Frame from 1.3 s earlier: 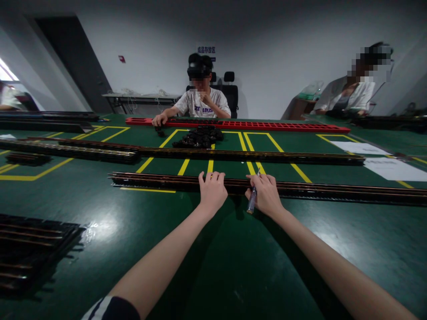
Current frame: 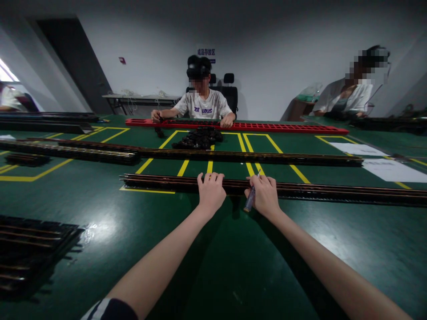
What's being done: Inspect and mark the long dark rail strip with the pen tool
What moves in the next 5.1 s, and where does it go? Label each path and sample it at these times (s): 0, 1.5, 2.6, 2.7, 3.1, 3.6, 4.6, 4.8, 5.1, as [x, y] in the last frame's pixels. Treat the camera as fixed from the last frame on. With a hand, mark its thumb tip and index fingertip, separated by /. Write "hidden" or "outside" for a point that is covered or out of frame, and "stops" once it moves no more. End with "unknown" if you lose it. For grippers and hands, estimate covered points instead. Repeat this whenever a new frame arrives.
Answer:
long dark rail strip with copper lines: [290, 190] [297, 191] [316, 191] [321, 192] [324, 192] [333, 193] [346, 193] [348, 192] [352, 192]

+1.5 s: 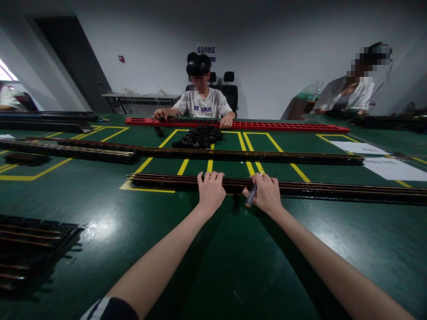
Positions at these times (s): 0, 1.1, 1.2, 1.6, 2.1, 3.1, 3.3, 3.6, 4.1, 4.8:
long dark rail strip with copper lines: [298, 189] [317, 190] [322, 191] [325, 191] [334, 191] [348, 192] [349, 191] [354, 191] [352, 191] [346, 191]
left hand: [219, 182]/[225, 176] [219, 182]/[225, 176] [219, 182]/[225, 176] [219, 181]/[225, 177] [219, 181]/[225, 177] [219, 182]/[226, 178] [220, 182]/[226, 178] [220, 181]/[225, 179] [218, 181]/[223, 179] [179, 171]/[181, 185]
right hand: [248, 187]/[251, 184] [253, 188]/[250, 187] [257, 188]/[251, 187] [248, 188]/[250, 187] [256, 190]/[249, 188] [250, 190]/[248, 188] [248, 188]/[247, 187] [247, 187]/[248, 188] stops

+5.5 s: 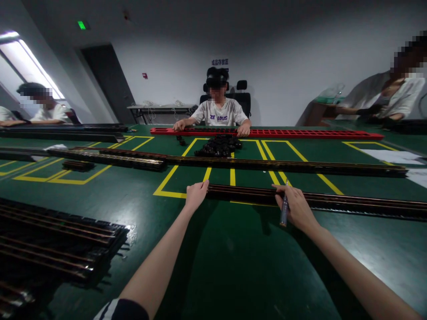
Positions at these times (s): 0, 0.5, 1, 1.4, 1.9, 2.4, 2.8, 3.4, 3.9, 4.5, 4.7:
long dark rail strip with copper lines: [374, 206] [366, 205] [359, 204] [360, 204] [369, 207] [364, 206] stops
gray-purple pen tool: [285, 208] [255, 190] [241, 176] [243, 182] [241, 191] [249, 187] [249, 187] [251, 187] [256, 186] stops
left hand: [208, 181]/[208, 194] [208, 181]/[210, 194] [207, 181]/[209, 193] [207, 181]/[210, 193] [207, 181]/[209, 194] [207, 181]/[209, 194] [207, 181]/[209, 193] [219, 194]/[220, 186] [217, 194]/[221, 187] [213, 192]/[220, 186] [213, 192]/[221, 186]
right hand: [275, 196]/[274, 193] [239, 179]/[231, 185] [224, 177]/[229, 182] [225, 183]/[228, 187] [225, 189]/[227, 192] [231, 186]/[233, 189] [231, 187]/[233, 190] [233, 185]/[235, 189] [237, 185]/[239, 190] stops

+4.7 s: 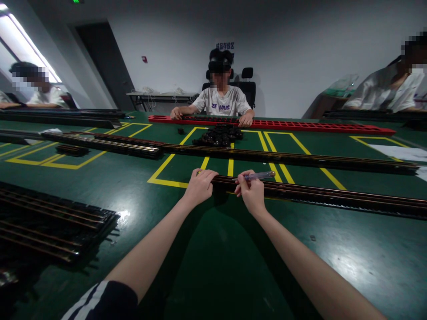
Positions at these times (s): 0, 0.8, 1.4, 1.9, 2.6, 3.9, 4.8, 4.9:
long dark rail strip with copper lines: [368, 203] [377, 202] [372, 202] [365, 200] [360, 201] [356, 200] [351, 200] [350, 200]
gray-purple pen tool: [257, 176] [255, 175] [258, 177] [259, 177] [261, 175] [265, 174] stops
left hand: [209, 181]/[218, 175] [220, 185]/[221, 177] [221, 184]/[222, 175] [217, 182]/[223, 176] [214, 182]/[222, 177] [222, 183]/[223, 177] [217, 182]/[224, 177] unknown

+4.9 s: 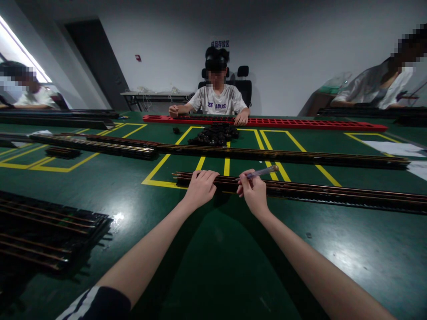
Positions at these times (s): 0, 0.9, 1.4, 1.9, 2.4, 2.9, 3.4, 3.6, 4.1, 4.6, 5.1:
long dark rail strip with copper lines: [344, 196] [339, 196] [338, 196] [338, 196] [332, 195] [331, 195] [326, 195] [326, 194] [325, 194] [324, 195] [320, 194]

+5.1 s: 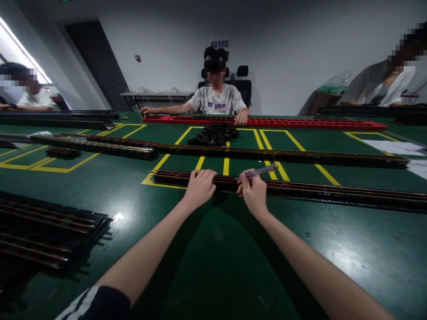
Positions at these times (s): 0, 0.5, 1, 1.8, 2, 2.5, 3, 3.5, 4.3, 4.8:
long dark rail strip with copper lines: [318, 193] [318, 193] [318, 193] [313, 192] [312, 192] [309, 192] [307, 191] [307, 191] [302, 191] [302, 191]

